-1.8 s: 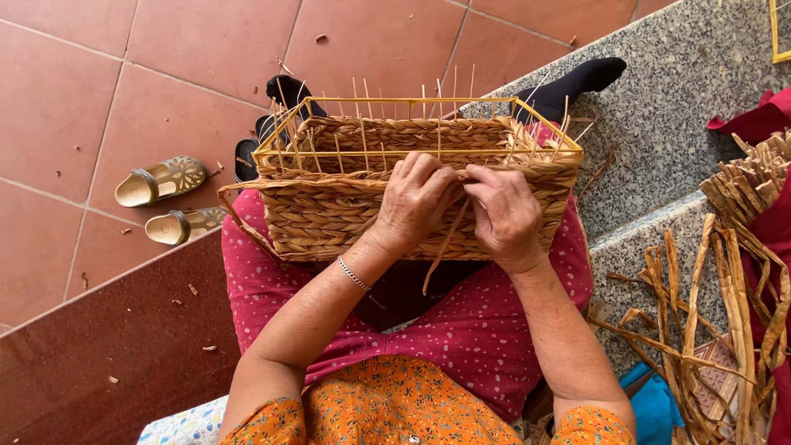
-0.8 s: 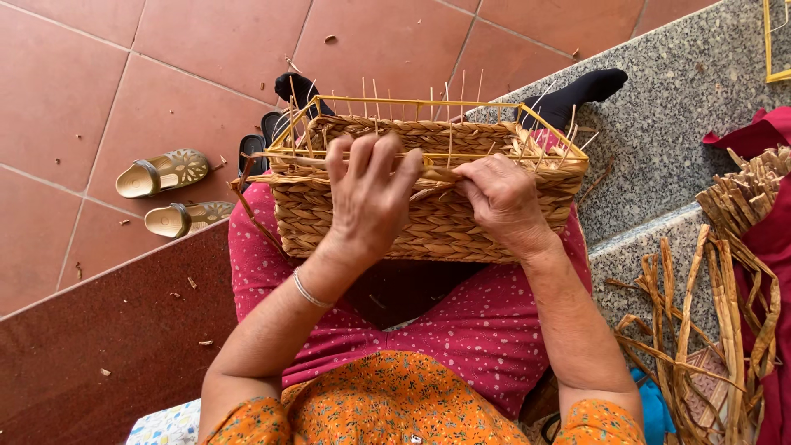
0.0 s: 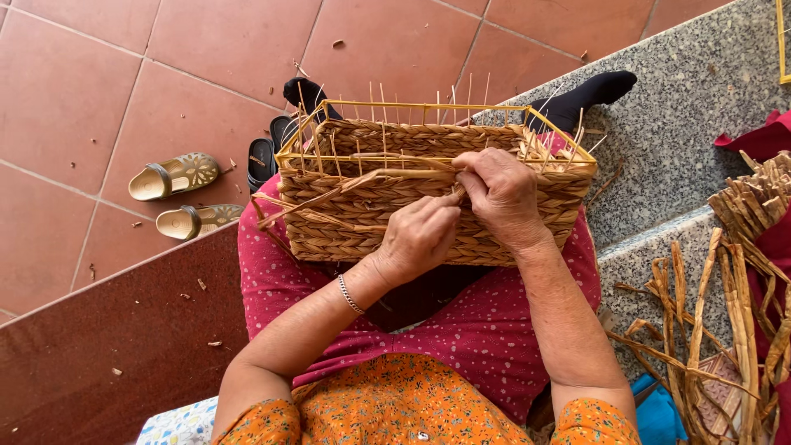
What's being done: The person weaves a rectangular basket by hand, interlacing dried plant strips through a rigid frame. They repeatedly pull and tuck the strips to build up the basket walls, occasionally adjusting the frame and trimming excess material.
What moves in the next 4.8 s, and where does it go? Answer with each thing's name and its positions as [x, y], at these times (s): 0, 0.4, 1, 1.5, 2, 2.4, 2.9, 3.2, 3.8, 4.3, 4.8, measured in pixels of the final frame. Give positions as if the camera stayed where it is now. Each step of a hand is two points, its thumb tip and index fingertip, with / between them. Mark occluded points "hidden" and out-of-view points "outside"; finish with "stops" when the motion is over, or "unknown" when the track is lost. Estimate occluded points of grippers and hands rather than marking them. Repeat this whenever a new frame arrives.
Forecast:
long dried plant strip: [340, 188] [308, 215] [356, 194] [305, 225] [261, 207] [288, 271] [389, 343] [348, 315] [341, 337] [429, 164] [456, 173]
left hand: [452, 219]/[453, 209] [395, 189]/[403, 174] [344, 202]/[327, 181] [384, 219]/[382, 215] [178, 208]/[163, 212] [199, 165]/[187, 143] [453, 225]/[459, 187] [417, 203]/[444, 177] [441, 186]/[457, 189] [369, 93]/[344, 80] [422, 148]/[443, 139]
right hand: [459, 173]/[460, 162] [452, 178]/[459, 176] [458, 159]/[464, 160] [449, 211]/[437, 186] [446, 183]/[449, 177] [450, 195]/[457, 189] [454, 202]/[463, 194] [448, 209]/[460, 194] [440, 221]/[459, 205] [487, 215]/[492, 216] [482, 198]/[483, 168]

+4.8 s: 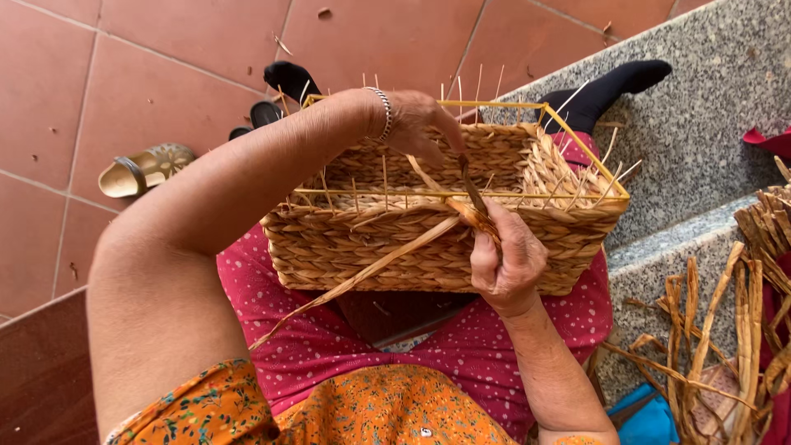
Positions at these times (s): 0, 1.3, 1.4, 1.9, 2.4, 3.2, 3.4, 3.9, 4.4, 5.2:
woven basket with yellow wire frame: [442, 203] [444, 211] [441, 208] [440, 209] [440, 207] [442, 200] [441, 197] [447, 197] [457, 204] [459, 212]
long dried plant strip: [463, 198] [467, 232] [472, 230] [450, 218] [463, 229] [336, 118] [311, 124] [314, 123] [360, 123] [376, 200]
left hand: [428, 163]/[450, 152] [441, 213]/[455, 209] [439, 211]/[453, 208] [439, 201]/[453, 208] [446, 185]/[450, 189] [445, 178]/[460, 180] [429, 185]/[430, 183] [405, 181]/[401, 182] [392, 197]/[394, 184] [435, 238]/[426, 229]
right hand: [490, 234]/[494, 206] [457, 238]/[465, 224] [470, 238]/[477, 226] [449, 233]/[453, 222] [442, 239]/[463, 220] [519, 207]/[523, 199] [498, 202]/[526, 163] [490, 197]/[503, 174] [497, 192]/[509, 173] [497, 194]/[519, 166]

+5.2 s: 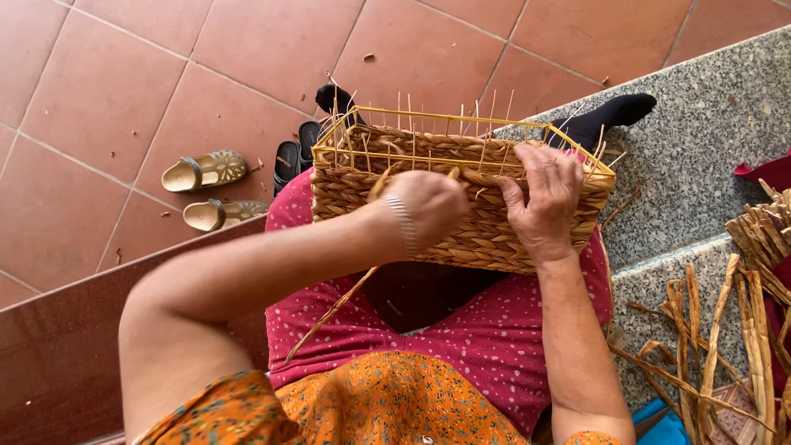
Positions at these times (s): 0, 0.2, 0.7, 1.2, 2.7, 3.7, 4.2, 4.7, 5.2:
woven basket with yellow wire frame: [460, 193] [453, 195] [455, 189] [446, 186] [453, 185] [452, 184] [453, 179] [441, 185] [445, 183]
long dried plant strip: [386, 179] [423, 197] [403, 209] [308, 218] [304, 196] [297, 193] [323, 189] [326, 189] [328, 193]
left hand: [437, 218]/[429, 211] [400, 215]/[409, 198] [397, 225]/[383, 233] [269, 229]/[256, 237] [429, 173]/[426, 161] [388, 184]/[388, 183] [373, 213]/[379, 200] [402, 194]/[409, 162] [412, 193]/[412, 189]
right hand: [495, 177]/[516, 151] [458, 167]/[477, 143] [442, 163]/[456, 152] [451, 197]/[433, 174] [453, 170]/[446, 164] [433, 162]/[439, 166] [432, 162]/[418, 154] [424, 176]/[423, 167] [423, 170]/[418, 163]

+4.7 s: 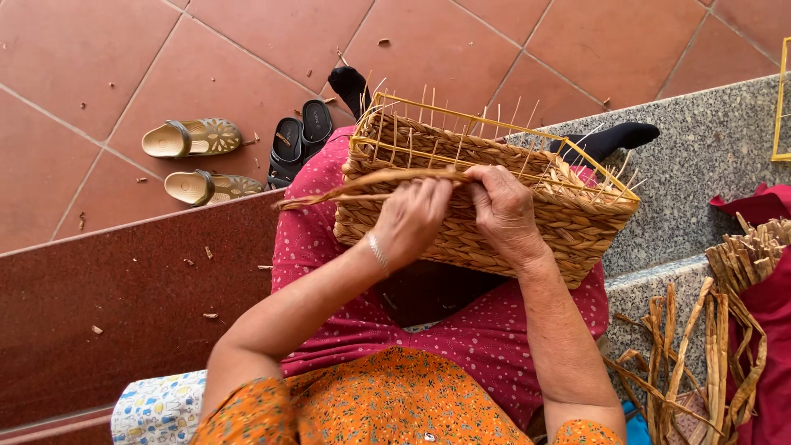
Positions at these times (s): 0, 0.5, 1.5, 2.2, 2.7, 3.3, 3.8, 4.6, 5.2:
woven basket with yellow wire frame: [482, 193] [487, 191] [495, 190] [486, 192] [491, 190] [499, 189] [505, 202] [485, 209] [495, 193]
long dried plant strip: [365, 182] [366, 186] [362, 172] [366, 140] [344, 152] [322, 179] [429, 181] [424, 187] [383, 188]
dried plant strip: hidden hidden hidden hidden hidden hidden hidden [707, 311] [355, 253]
left hand: [439, 196]/[453, 166] [449, 197]/[450, 193] [404, 222]/[395, 200] [415, 196]/[430, 172] [438, 205]/[433, 202] [396, 183]/[391, 180] [374, 177]/[356, 177] [369, 187]/[360, 180] [278, 206]/[308, 212]
right hand: [467, 181]/[468, 173] [467, 175]/[465, 168] [461, 157]/[454, 155] [457, 178]/[461, 168] [448, 177]/[449, 163] [443, 171]/[445, 170] [501, 195]/[518, 183] [698, 305]/[707, 313] [425, 246]/[426, 231]

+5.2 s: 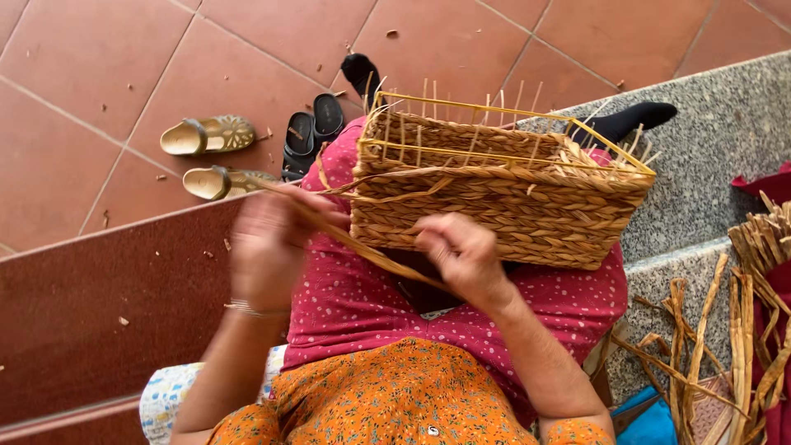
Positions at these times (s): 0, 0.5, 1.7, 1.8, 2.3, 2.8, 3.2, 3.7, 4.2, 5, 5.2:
woven basket with yellow wire frame: [497, 183] [485, 184] [488, 178] [493, 180] [496, 182] [494, 180] [491, 178] [493, 180] [495, 179] [480, 186] [485, 182]
dried plant strip: [352, 241] [213, 165] [274, 178] [346, 164] [348, 187] [352, 177] [342, 180] [350, 185] [351, 171] [344, 138] [350, 158]
left hand: [274, 192]/[305, 199] [369, 182]/[359, 170] [365, 179]/[351, 181] [353, 174]/[350, 166] [416, 178]/[415, 178] [428, 174]/[424, 168] [408, 201]/[416, 184] [356, 187]/[349, 188] [365, 208]/[361, 188] [407, 152]/[408, 140] [397, 188]/[396, 181]
right hand: [425, 236]/[426, 221] [442, 180]/[445, 176] [429, 183]/[423, 166] [426, 179]/[424, 167] [437, 170]/[436, 165] [440, 167]/[438, 161] [422, 164]/[420, 160] [425, 160]/[431, 168] [416, 163]/[409, 158] [416, 172]/[412, 160] [411, 168]/[406, 158]

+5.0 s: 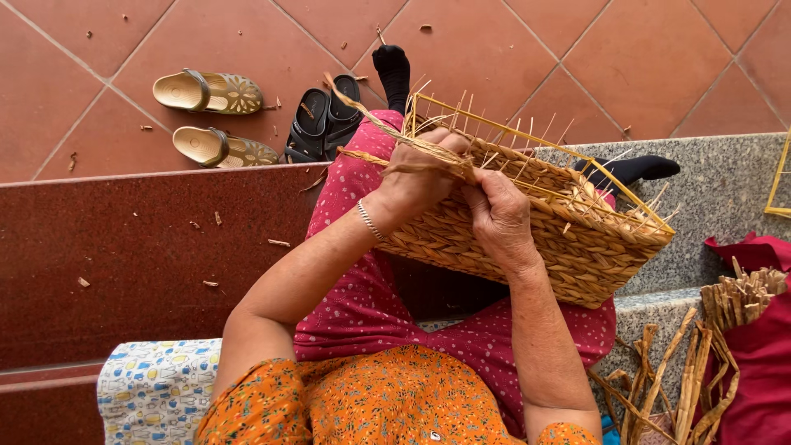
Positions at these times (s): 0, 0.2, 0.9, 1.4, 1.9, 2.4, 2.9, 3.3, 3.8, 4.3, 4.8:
woven basket with yellow wire frame: [519, 206] [526, 205] [524, 203] [528, 204] [517, 204] [525, 203] [533, 205] [483, 211] [469, 203] [529, 204] [529, 204]
dried plant strip: [395, 132] [398, 154] [398, 183] [385, 160] [385, 132] [372, 147] [427, 177] [395, 174] [387, 167] [381, 164] [381, 164]
dried plant strip: hidden hidden hidden hidden hidden hidden hidden [644, 384] [628, 390] [640, 369] [346, 203]
left hand: [457, 160]/[461, 148] [439, 194]/[441, 187] [395, 179]/[381, 178] [395, 195]/[390, 186] [436, 161]/[439, 142] [429, 202]/[431, 193] [412, 160]/[402, 166] [394, 154]/[388, 163] [378, 150]/[376, 157] [491, 267]/[502, 249] [255, 141]/[274, 146]
right hand: [465, 183]/[464, 170] [460, 178]/[460, 167] [455, 168]/[458, 175] [451, 171]/[445, 161] [446, 174]/[445, 169] [442, 169]/[442, 161] [510, 226]/[510, 214] [646, 351]/[652, 347] [624, 341]/[631, 343] [601, 322]/[609, 317] [412, 255]/[408, 247]

